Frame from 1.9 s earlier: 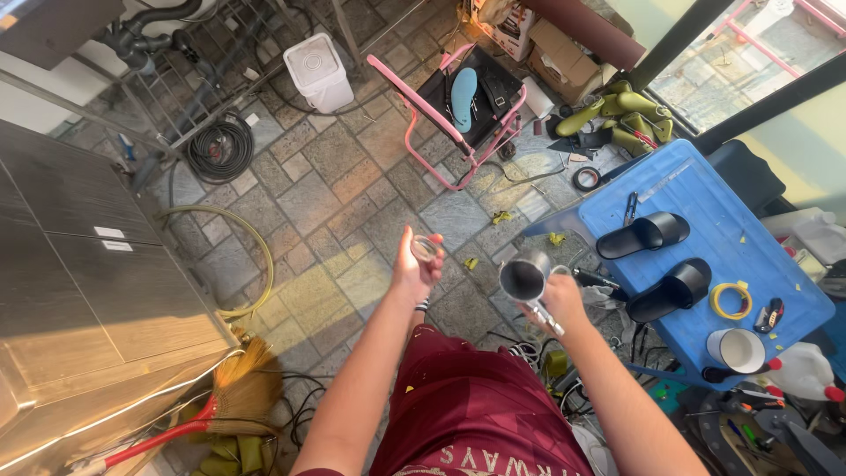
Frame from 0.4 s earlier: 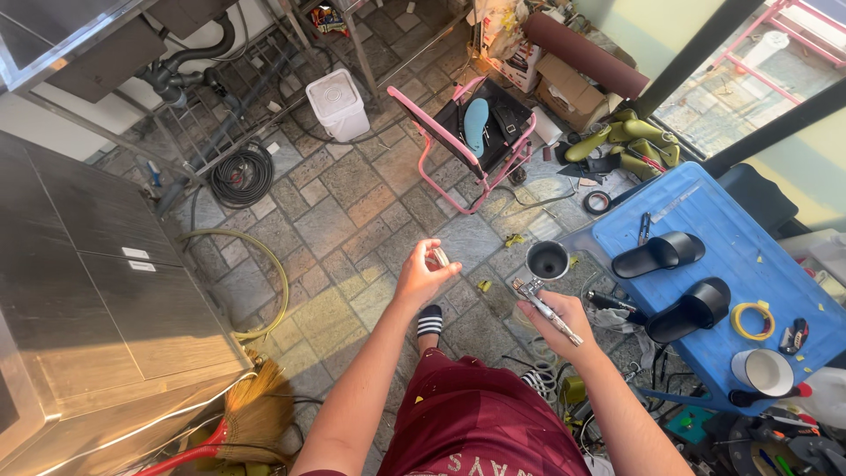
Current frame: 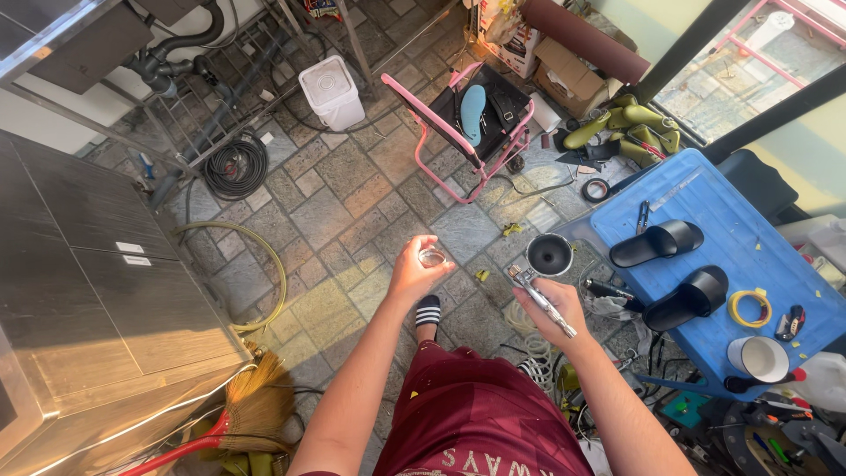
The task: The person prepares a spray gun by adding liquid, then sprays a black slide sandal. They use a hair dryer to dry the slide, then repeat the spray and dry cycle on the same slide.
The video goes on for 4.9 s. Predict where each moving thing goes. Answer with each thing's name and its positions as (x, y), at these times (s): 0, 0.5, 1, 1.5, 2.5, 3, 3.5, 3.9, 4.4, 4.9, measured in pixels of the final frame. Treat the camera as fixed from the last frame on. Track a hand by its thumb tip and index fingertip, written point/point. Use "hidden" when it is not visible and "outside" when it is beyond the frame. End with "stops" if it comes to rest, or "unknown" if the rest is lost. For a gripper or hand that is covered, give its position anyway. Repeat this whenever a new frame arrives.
silver spray gun with metal cup: (534, 280) (535, 282) (521, 287) (521, 291) (519, 305) (516, 310) (516, 312) (506, 307) (520, 273) (529, 271)
small round metal lid: (431, 255) (434, 257) (453, 251) (456, 252) (452, 222) (472, 210) (477, 213) (471, 186) (484, 152) (486, 149)
left hand: (453, 267)/(433, 239) (455, 269)/(438, 241) (464, 269)/(461, 236) (467, 268)/(467, 238) (428, 206)/(460, 212) (449, 193)/(485, 198) (451, 195)/(488, 200) (449, 169)/(476, 178) (461, 135)/(489, 143) (462, 131)/(492, 138)
right hand: (516, 293)/(522, 294) (515, 294)/(519, 291) (508, 306)/(521, 311) (504, 306)/(525, 313) (499, 324)/(512, 322) (497, 327)/(502, 320) (498, 327)/(503, 320) (503, 343)/(512, 346) (504, 306)/(509, 313) (505, 295)/(509, 297)

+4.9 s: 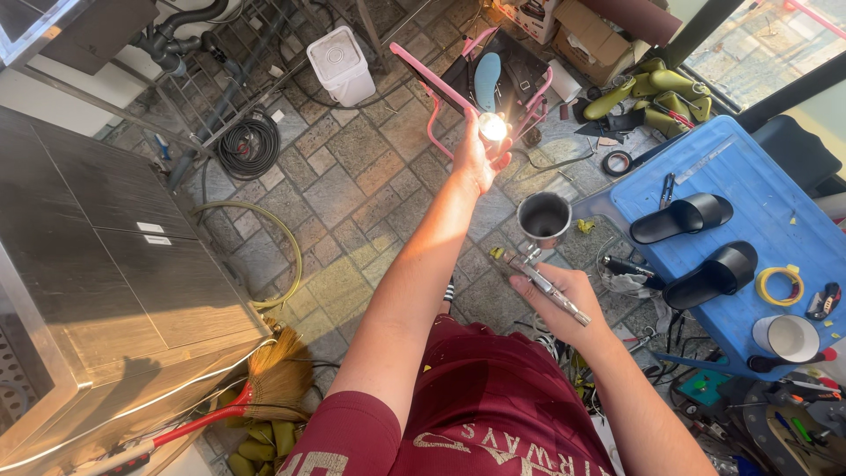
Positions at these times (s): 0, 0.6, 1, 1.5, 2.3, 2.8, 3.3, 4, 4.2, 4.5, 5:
silver spray gun with metal cup: (539, 257) (525, 273) (526, 273) (534, 251) (536, 255) (528, 268) (533, 294) (530, 307) (530, 300) (527, 293) (534, 274)
small round metal lid: (493, 128) (485, 128) (489, 144) (498, 155) (501, 154) (501, 154) (506, 158) (508, 159) stops
left hand: (467, 110)/(499, 116) (461, 110)/(492, 118) (477, 125)/(495, 140) (499, 131)/(505, 154) (519, 147)/(509, 157) (518, 147)/(508, 157) (523, 150)/(510, 158) (528, 154)/(513, 159) (529, 155)/(515, 161) stops
right hand: (514, 282)/(518, 283) (514, 313)/(522, 318) (520, 308)/(522, 316) (515, 284)/(518, 291) (514, 285)/(517, 294) (514, 304)/(524, 313) (513, 322)/(534, 320) (514, 322)/(517, 310) (517, 314)/(516, 305) (518, 308)/(508, 293) (521, 289)/(520, 274)

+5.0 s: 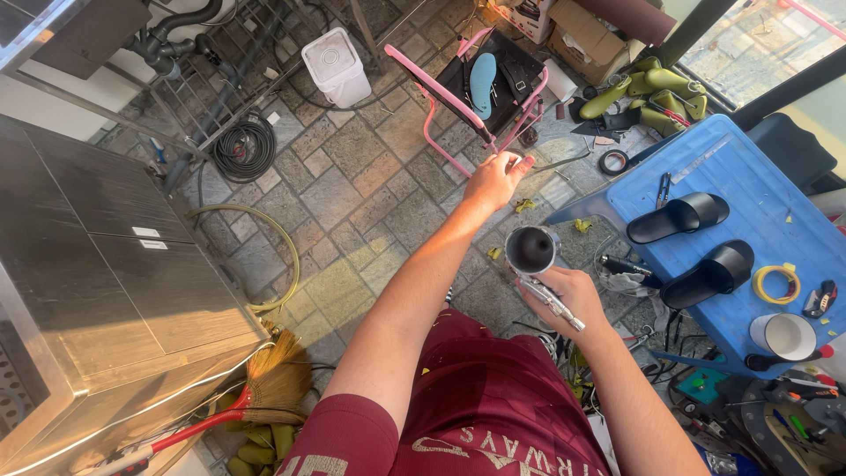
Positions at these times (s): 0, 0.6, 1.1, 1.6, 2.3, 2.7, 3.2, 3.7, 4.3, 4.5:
silver spray gun with metal cup: (534, 275) (531, 271) (525, 278) (531, 259) (555, 257) (594, 255) (638, 256) (625, 258) (609, 259) (606, 260)
small round metal lid: (513, 163) (511, 169) (496, 192) (503, 180) (516, 162) (513, 149) (488, 187) (539, 194) (539, 212) (539, 212)
left hand: (532, 160)/(516, 162) (533, 174)/(513, 166) (509, 209)/(492, 186) (484, 198)/(490, 190) (510, 141)/(519, 150) (494, 132)/(516, 131) (510, 205)/(499, 155) (542, 223)/(568, 192) (544, 234)/(579, 213) (544, 235)/(578, 213)
right hand: (521, 290)/(520, 276) (514, 291)/(525, 295) (517, 314)/(523, 317) (516, 286)/(523, 293) (530, 283)/(534, 290) (554, 275)/(555, 286) (585, 263)/(584, 269) (576, 276)/(574, 284) (562, 278)/(563, 285) (562, 279)/(562, 284)

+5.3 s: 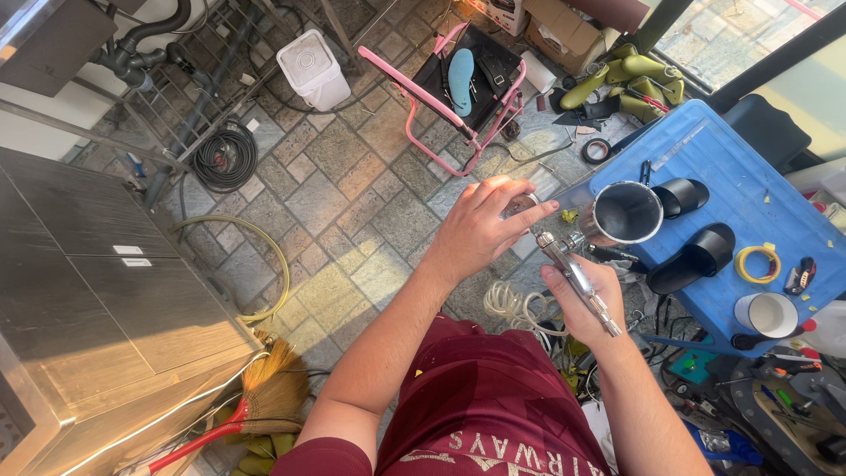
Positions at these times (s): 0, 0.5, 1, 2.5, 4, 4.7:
silver spray gun with metal cup: (587, 247) (643, 345) outside outside outside outside
small round metal lid: (521, 206) (547, 240) (762, 439) outside stops
left hand: (526, 232)/(556, 205) (578, 266)/(578, 231) outside outside outside outside
right hand: (543, 270)/(544, 275) (604, 348)/(607, 359) outside outside outside outside

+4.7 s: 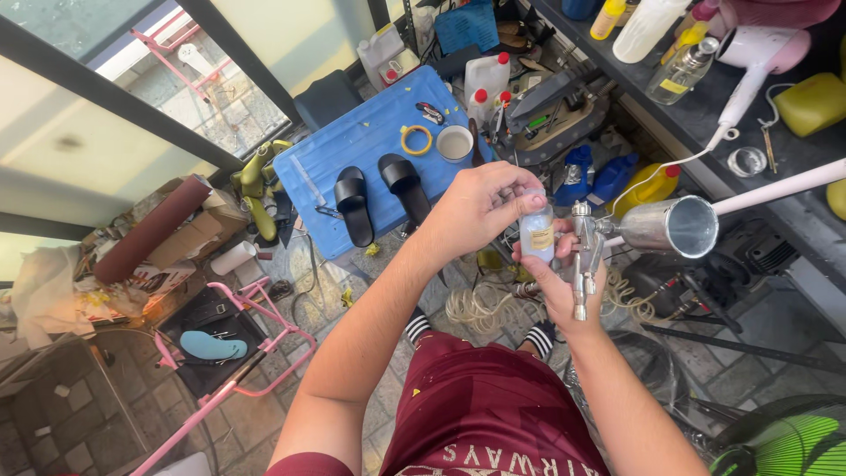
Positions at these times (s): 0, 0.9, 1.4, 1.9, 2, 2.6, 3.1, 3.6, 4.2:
silver spray gun with metal cup: (617, 238) (632, 243) (562, 263) (553, 270) (554, 271) (550, 272) stops
small translucent flip-top bottle: (537, 233) (568, 238) (554, 220) (565, 219) (563, 220) (557, 226) (560, 232) (566, 240) (564, 241)
left hand: (540, 203)/(538, 189) (562, 257)/(571, 226) (548, 253)/(563, 190) (546, 246)/(559, 208) (545, 245)/(557, 206) (535, 251)/(552, 217) (533, 258)/(553, 225) (536, 261)/(558, 231) (535, 263)/(559, 233)
right hand: (528, 260)/(559, 251) (551, 266)/(578, 259) (519, 280)/(528, 285) (519, 284)/(532, 288) (521, 284)/(533, 289) (519, 285)/(530, 291) (515, 289)/(526, 293) stops

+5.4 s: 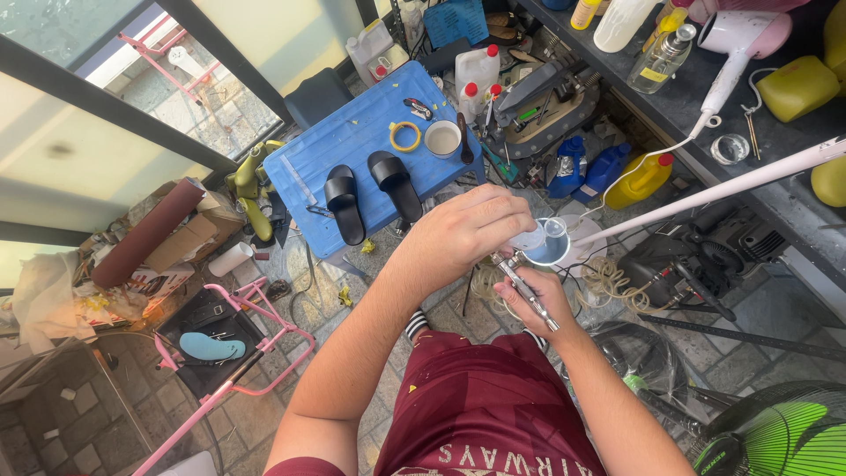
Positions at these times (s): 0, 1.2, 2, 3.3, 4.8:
silver spray gun with metal cup: (530, 271) (529, 273) (531, 273) (532, 274) (563, 282)
small translucent flip-top bottle: (526, 237) (524, 240) (527, 240) (532, 241) (550, 202)
left hand: (508, 251)/(529, 226) (504, 254)/(526, 229) (510, 254)/(531, 227) (509, 259)/(534, 232) (561, 228)/(579, 164)
right hand: (498, 287)/(506, 289) (498, 290)/(507, 295) (498, 291)/(507, 294) (500, 292)/(508, 294) (528, 295)/(532, 301)

